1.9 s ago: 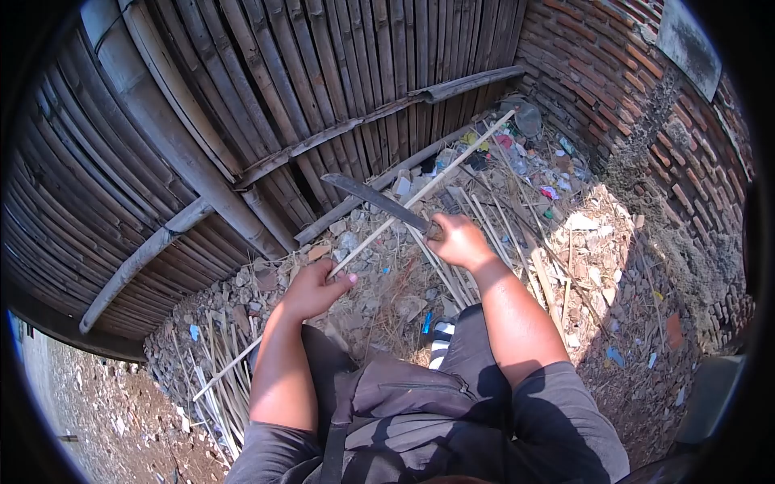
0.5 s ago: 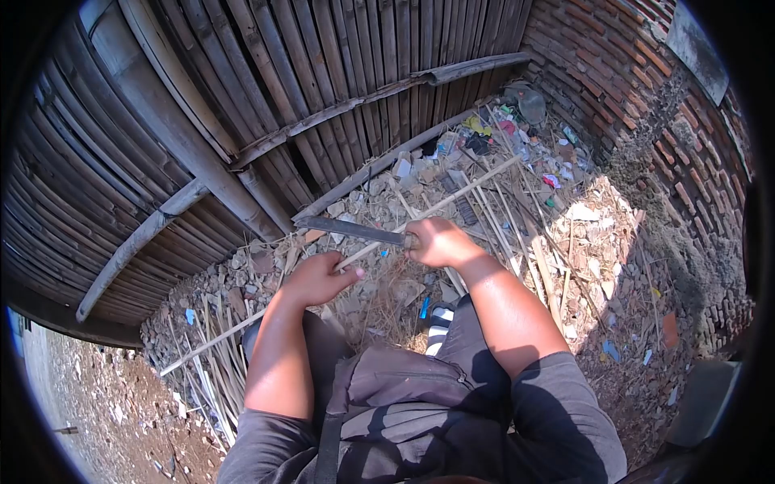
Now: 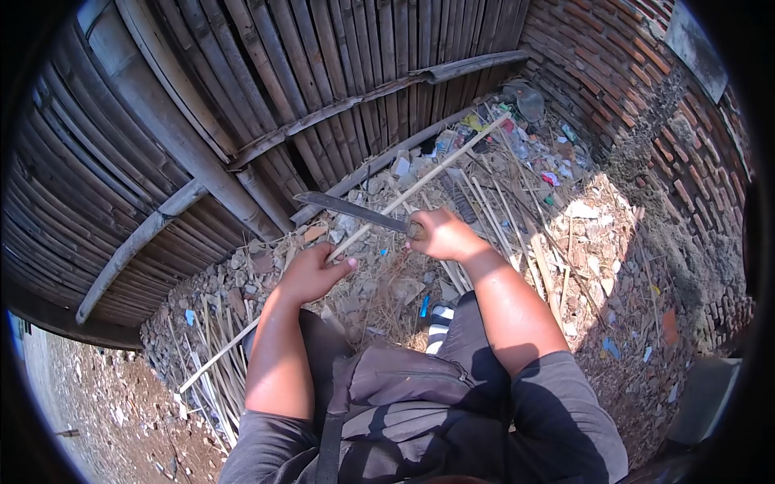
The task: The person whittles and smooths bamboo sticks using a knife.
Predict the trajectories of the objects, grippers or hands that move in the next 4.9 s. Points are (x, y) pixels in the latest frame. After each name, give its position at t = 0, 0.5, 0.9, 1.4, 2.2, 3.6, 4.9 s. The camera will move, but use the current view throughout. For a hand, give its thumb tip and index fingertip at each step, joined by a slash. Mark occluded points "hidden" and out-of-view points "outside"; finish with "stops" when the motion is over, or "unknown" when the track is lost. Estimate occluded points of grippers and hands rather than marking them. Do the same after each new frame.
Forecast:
long thin pale bamboo stick: (349, 242) (350, 233) (357, 218) (361, 219) (356, 221) (351, 233) (352, 254)
long dark-bladed knife: (367, 214) (394, 181) (396, 169) (366, 200) (391, 179) (377, 198) (369, 227)
right hand: (410, 247)/(413, 219) (429, 220)/(435, 200) (433, 217)/(439, 202) (417, 232)/(418, 214) (430, 219)/(434, 202) (420, 237)/(424, 216) (412, 252)/(411, 228)

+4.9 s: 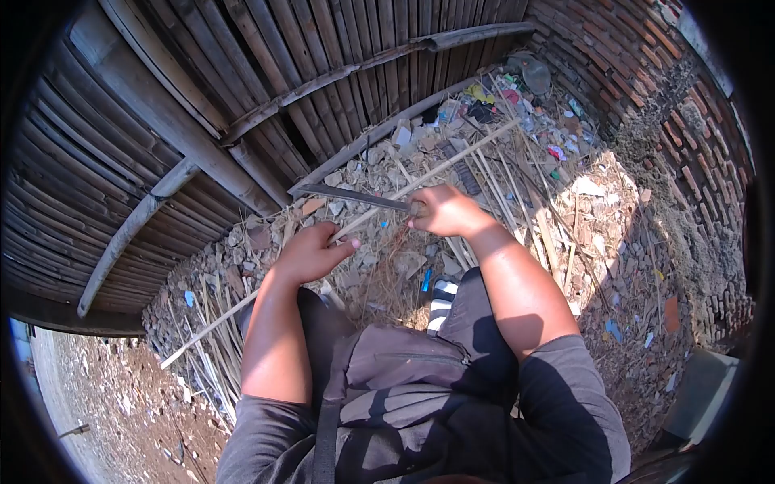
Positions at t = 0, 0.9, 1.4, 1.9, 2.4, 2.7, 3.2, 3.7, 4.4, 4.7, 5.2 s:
long dark-bladed knife: (367, 198) (368, 193) (384, 164) (393, 158) (357, 202) (371, 185) (363, 207) (363, 207) (374, 180) (384, 165) (399, 155)
right hand: (413, 225)/(412, 200) (415, 221)/(415, 194) (425, 203)/(434, 181) (429, 195)/(438, 168) (408, 221)/(413, 204) (419, 215)/(423, 190) (411, 231)/(412, 210) (412, 230)/(411, 205) (421, 210)/(426, 188) (428, 202)/(433, 178) (435, 196)/(446, 174)

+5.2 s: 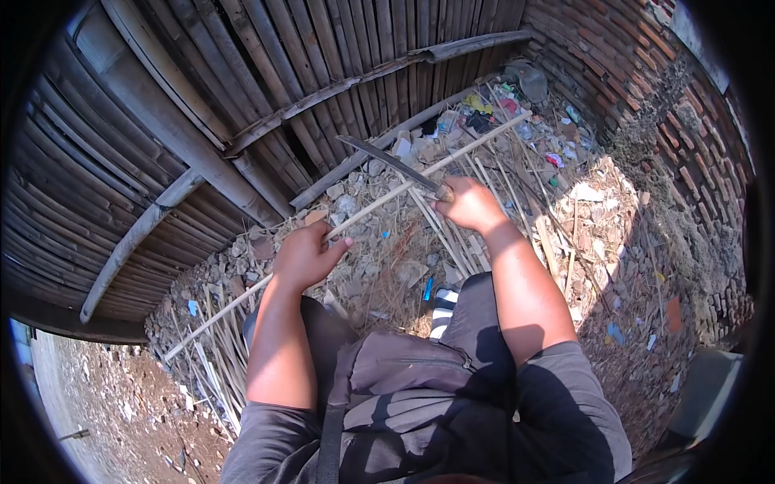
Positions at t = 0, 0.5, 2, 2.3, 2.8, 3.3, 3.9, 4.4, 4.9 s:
long thin pale bamboo stick: (348, 223) (353, 222) (350, 236) (348, 238) (349, 242) (350, 249) (347, 260) (342, 232) (351, 220)
long dark-bladed knife: (400, 166) (367, 195) (375, 195) (373, 199) (370, 206) (366, 217) (364, 221) (383, 193) (375, 191)
left hand: (352, 243)/(327, 243) (354, 242)/(330, 242) (359, 252)/(336, 245) (359, 253)/(337, 245) (360, 256)/(340, 246) (363, 263)/(343, 248) (370, 269)/(349, 256) (354, 248)/(329, 250) (354, 240)/(330, 243)
right hand: (435, 206)/(445, 184) (417, 224)/(421, 198) (421, 224)/(424, 200) (417, 228)/(421, 203) (415, 233)/(416, 210) (412, 240)/(412, 218) (411, 244)/(411, 223) (428, 221)/(434, 198) (425, 221)/(427, 199)

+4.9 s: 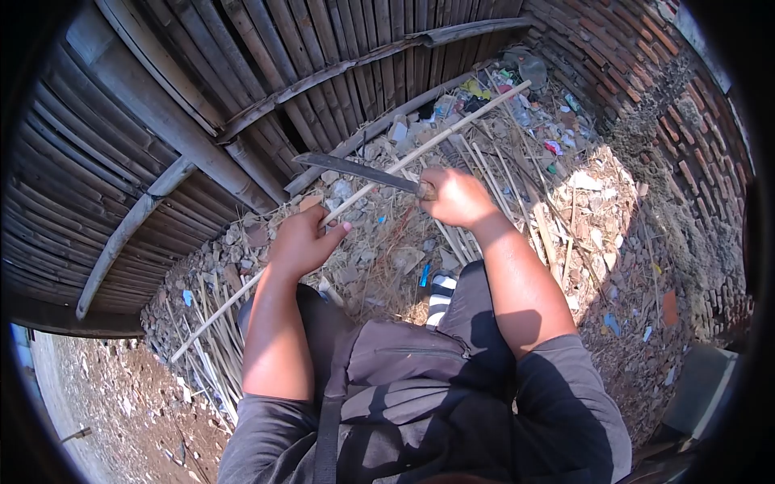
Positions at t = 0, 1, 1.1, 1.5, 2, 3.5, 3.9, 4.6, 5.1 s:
long thin pale bamboo stick: (346, 204) (356, 185) (353, 192) (362, 182) (347, 183) (352, 193) (348, 190) (347, 195) (352, 203)
long dark-bladed knife: (371, 174) (381, 151) (358, 188) (360, 180) (401, 125) (355, 182) (408, 124) (411, 124) (359, 187)
right hand: (422, 205)/(425, 183) (424, 196)/(433, 178) (415, 217)/(413, 192) (415, 214)/(419, 197) (433, 182)/(440, 164) (407, 212)/(411, 189) (435, 181)/(444, 163) (435, 182)/(446, 161) (409, 214)/(414, 193)

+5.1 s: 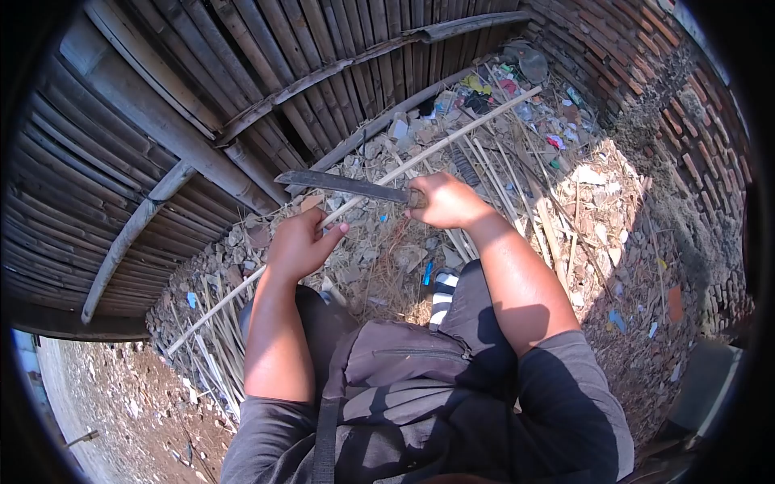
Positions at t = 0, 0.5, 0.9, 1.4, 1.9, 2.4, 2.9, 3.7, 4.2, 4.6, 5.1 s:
long thin pale bamboo stick: (350, 203) (346, 203) (346, 209) (345, 224) (345, 228) (343, 232) (344, 237) (345, 198) (354, 189) (355, 186) (353, 192)
long dark-bladed knife: (357, 188) (383, 154) (377, 167) (370, 184) (369, 191) (366, 199) (368, 205) (380, 152) (404, 117) (388, 129) (377, 138)
left hand: (347, 227)/(321, 234) (345, 228)/(320, 232) (348, 231)/(323, 233) (356, 241)/(332, 236) (359, 242)/(335, 236) (360, 246)/(337, 239) (363, 250)/(340, 237) (342, 230)/(325, 227) stops
right hand: (409, 214)/(413, 191) (423, 198)/(433, 171) (419, 204)/(425, 177) (411, 216)/(420, 192) (411, 222)/(414, 199) (408, 228)/(413, 207) (408, 232)/(412, 211) (426, 190)/(433, 172) (435, 170)/(441, 148) (423, 188)/(429, 161) (417, 192)/(425, 169)

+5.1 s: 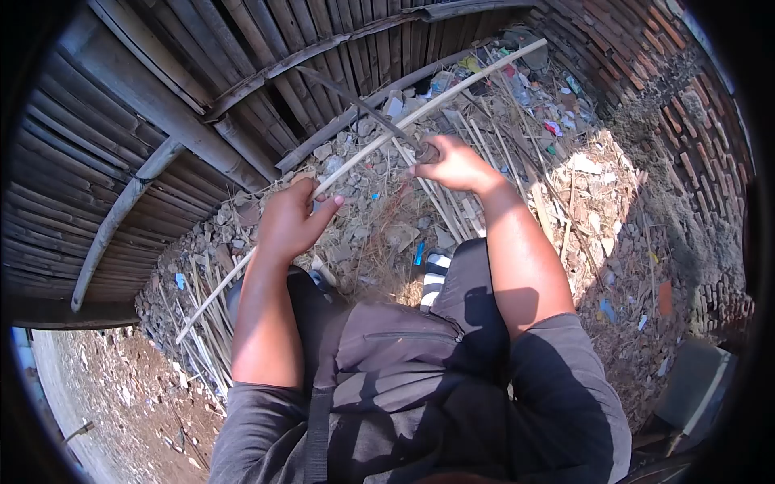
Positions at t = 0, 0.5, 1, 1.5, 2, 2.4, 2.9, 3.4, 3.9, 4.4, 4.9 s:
long dark-bladed knife: (373, 113) (358, 132) (343, 162) (343, 169) (350, 157) (397, 104) (379, 113) (347, 153) (334, 170) (354, 147) (377, 124)
right hand: (412, 169)/(422, 146) (406, 187)/(407, 164) (400, 195)/(403, 170) (404, 192)/(408, 168) (402, 193)/(407, 170) (426, 164)/(436, 141) (418, 167)/(425, 141) (403, 188)/(404, 162) (394, 193)/(398, 172) (406, 190)/(413, 166) (415, 176)/(423, 160)

